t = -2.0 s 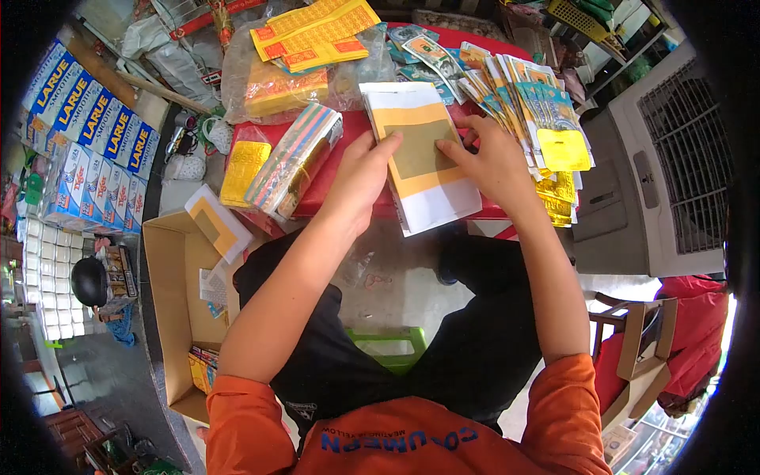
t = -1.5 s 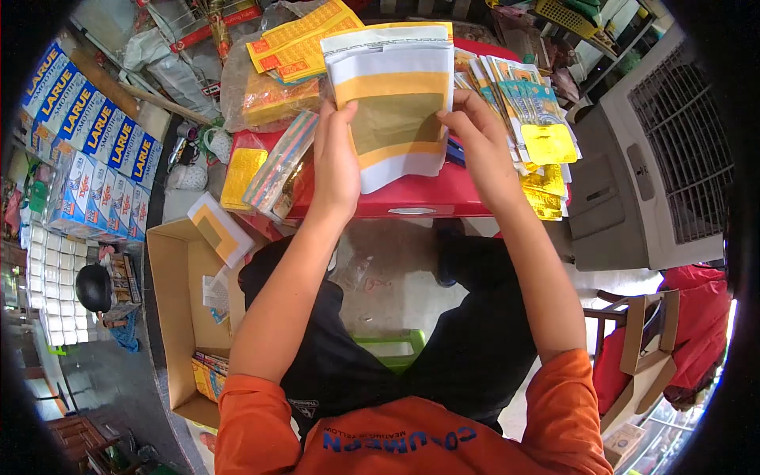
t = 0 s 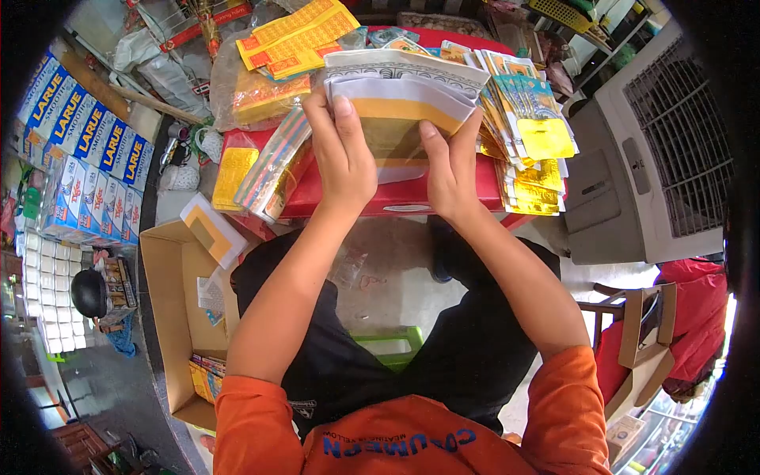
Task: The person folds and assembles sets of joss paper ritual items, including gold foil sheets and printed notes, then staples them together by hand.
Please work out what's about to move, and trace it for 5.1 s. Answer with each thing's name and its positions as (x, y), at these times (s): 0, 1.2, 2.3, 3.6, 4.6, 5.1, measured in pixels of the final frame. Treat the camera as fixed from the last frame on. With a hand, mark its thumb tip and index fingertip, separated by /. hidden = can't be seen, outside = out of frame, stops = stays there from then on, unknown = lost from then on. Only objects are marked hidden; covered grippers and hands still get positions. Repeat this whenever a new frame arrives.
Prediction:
stack of white joss paper with gold-orange panel: (398, 125) (405, 122) (369, 196) (366, 196) (386, 154) (420, 136)
left hand: (338, 102)/(344, 89) (355, 87)/(359, 98) (339, 226)/(356, 234) (329, 220)/(346, 229) (354, 179)/(364, 185) (365, 177)/(364, 163)
right hand: (426, 122)/(447, 98) (466, 71)/(456, 101) (343, 231)/(327, 183) (389, 183)/(380, 136) (409, 155)/(416, 105) (468, 109)/(475, 60)

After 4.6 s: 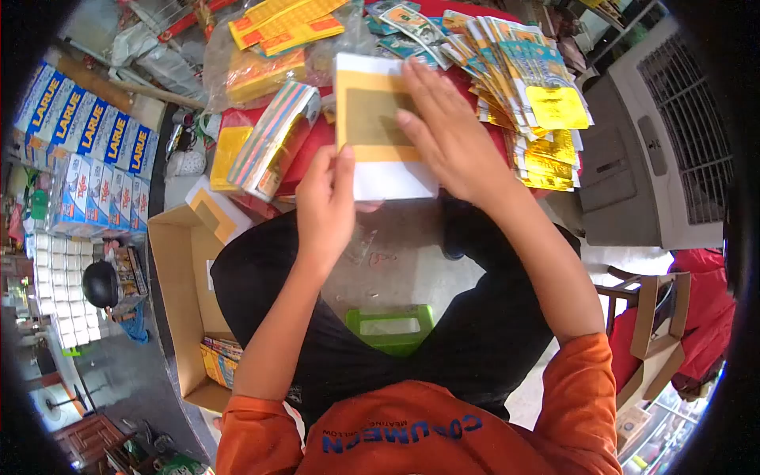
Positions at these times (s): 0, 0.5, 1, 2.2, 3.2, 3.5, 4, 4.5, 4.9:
stack of white joss paper with gold-orange panel: (382, 122) (416, 100) (420, 45) (371, 101) (389, 61) (391, 62) (382, 73) (382, 67) (388, 57)
left hand: (348, 150)/(361, 156) (357, 146)/(356, 132) (372, 65)/(368, 56) (340, 124)/(337, 131) (345, 85)/(339, 72) (348, 39)/(349, 35) (346, 60)/(342, 51) (355, 58)/(343, 46) (362, 41)/(347, 37)
right hand: (406, 122)/(412, 69) (466, 68)/(472, 17) (547, 48)/(540, 3) (399, 85)/(411, 122) (434, 55)/(431, 47) (427, 65)/(430, 45) (398, 94)/(411, 59) (406, 72)/(407, 58) (419, 47)/(412, 43)

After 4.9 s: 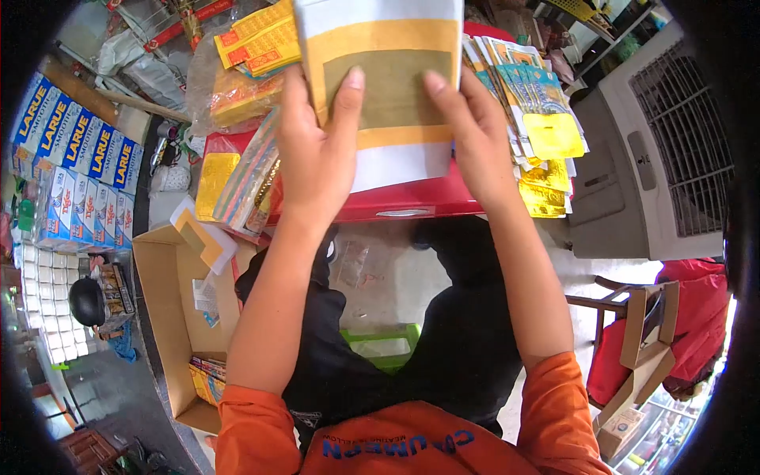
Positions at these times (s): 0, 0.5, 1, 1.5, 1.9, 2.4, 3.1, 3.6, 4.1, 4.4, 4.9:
stack of white joss paper with gold-orange panel: (387, 90) (389, 104) (410, 115) (409, 117) (383, 102) (368, 97) (378, 89) (366, 85) (368, 97) (372, 102) (370, 110)
left hand: (360, 73)/(343, 66) (361, 81)/(360, 72) (383, 87)/(385, 87) (361, 82)/(373, 82) (318, 69)/(348, 73) (307, 74)/(327, 78) (313, 78)/(337, 91) (299, 75)/(323, 85) (322, 71)/(332, 66) (332, 73)/(345, 65) (353, 79)/(351, 75)
right hand: (422, 81)/(412, 73) (456, 48)/(432, 48) (485, 54)/(455, 66) (474, 57)/(455, 76) (444, 62)/(438, 89) (429, 67)/(430, 98) (445, 64)/(439, 89) (433, 67)/(435, 99) (426, 75)/(428, 97) (427, 74)/(433, 45) (428, 74)/(427, 35)

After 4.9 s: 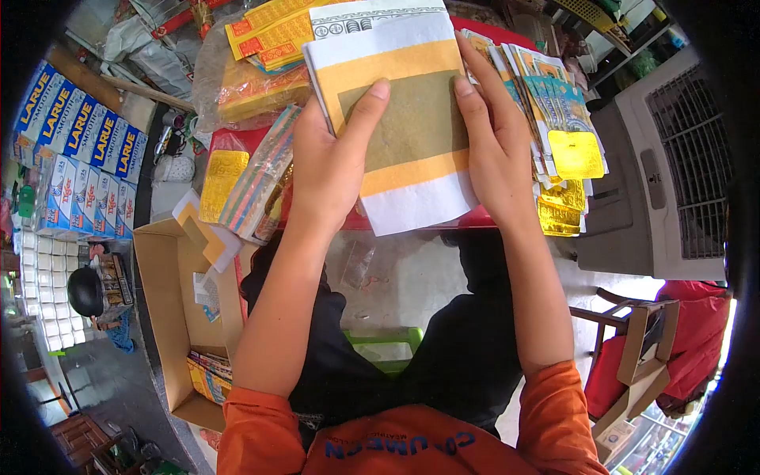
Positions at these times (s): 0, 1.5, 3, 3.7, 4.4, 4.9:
stack of white joss paper with gold-orange panel: (398, 119) (405, 121) (370, 96) (433, 206) (419, 215) (411, 207)
imitation hundred-dollar joss note: hidden hidden hidden (432, 47) (432, 47) (422, 61)
left hand: (382, 84)/(378, 78) (361, 103)/(368, 76) (191, 119)/(255, 65) (433, 171)/(428, 177) (415, 173)/(414, 177) (402, 162)/(406, 168)
right hand: (464, 85)/(464, 42) (438, 116)/(445, 77) (463, 100)/(444, 79) (465, 150)/(456, 130) (458, 22)/outside (432, 47)/(434, 21)

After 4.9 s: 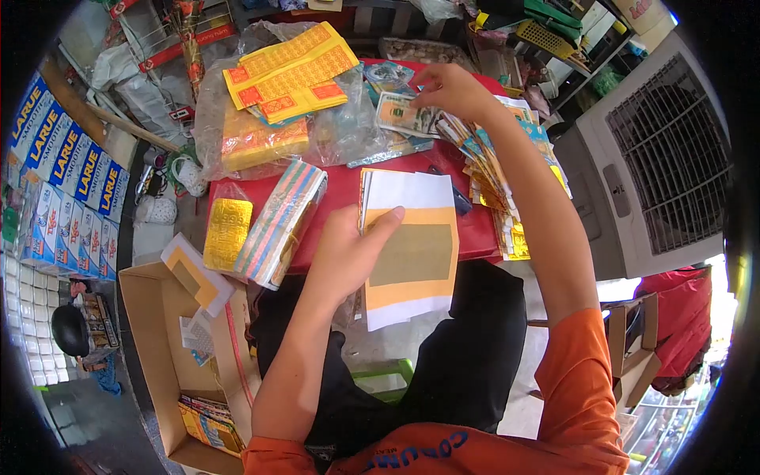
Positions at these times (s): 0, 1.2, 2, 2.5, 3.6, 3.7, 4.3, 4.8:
stack of white joss paper with gold-orange panel: (408, 249) (405, 232) stops
imitation hundred-dollar joss note: (407, 115) (388, 109) stops
imitation hundred-dollar joss note: hidden (450, 93) (440, 81) (435, 81) (445, 82) (451, 79) (457, 67) (437, 30)
left hand: (400, 213)/(401, 216) (392, 196)/(394, 205) (393, 197)/(395, 205) (393, 198)/(394, 208) (394, 196)/(397, 202) (396, 195)/(399, 202) (399, 195)/(401, 200) (396, 198)/(396, 204)
right hand: (415, 102)/(416, 75) (446, 82)/(446, 69) (436, 72)/(436, 60) (436, 64)/(444, 58) (456, 65)/(459, 62) (463, 65)/(465, 61) (474, 51)/(476, 49) (453, 16)/(448, 16)

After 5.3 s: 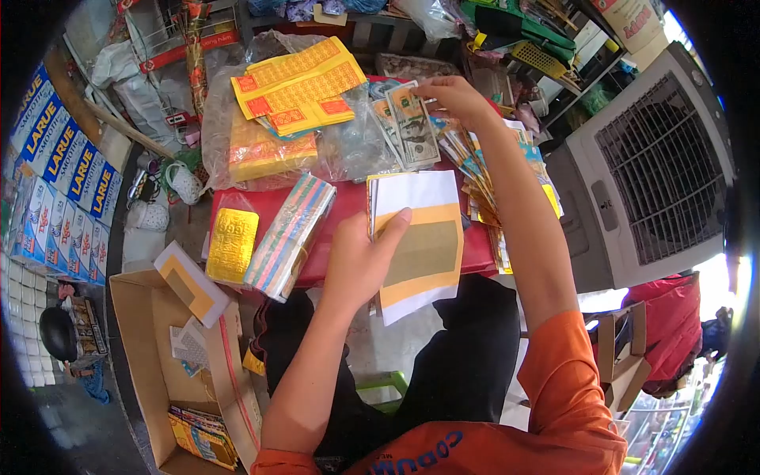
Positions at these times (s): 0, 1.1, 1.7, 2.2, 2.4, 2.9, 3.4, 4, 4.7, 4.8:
stack of white joss paper with gold-orange panel: (417, 246) (411, 244) (403, 241) (390, 235) (387, 233) (391, 228) (393, 223) (391, 226) stops
imitation hundred-dollar joss note: (388, 131) (401, 135) (414, 124) (416, 195) (403, 205) (421, 216) (424, 213) (412, 227) stops
imitation hundred-dollar joss note: (412, 123) (401, 131) (422, 114) (437, 169) (419, 182) (424, 196) (430, 194) (419, 203) stops
left hand: (407, 214)/(402, 220) (399, 211)/(398, 215) (390, 208)/(390, 208) (378, 200)/(378, 195) (375, 196)/(375, 190) (377, 189)/(381, 193) (352, 182)/(369, 176) (366, 184)/(380, 176) (377, 188)/(383, 184) (373, 186)/(381, 183)
right hand: (414, 86)/(411, 89) (397, 149)/(429, 145) (426, 121)/(432, 122) (448, 173)/(446, 176) (429, 188)/(433, 188) (438, 203)/(439, 202) (440, 194)/(445, 198) (431, 207)/(432, 207) stops

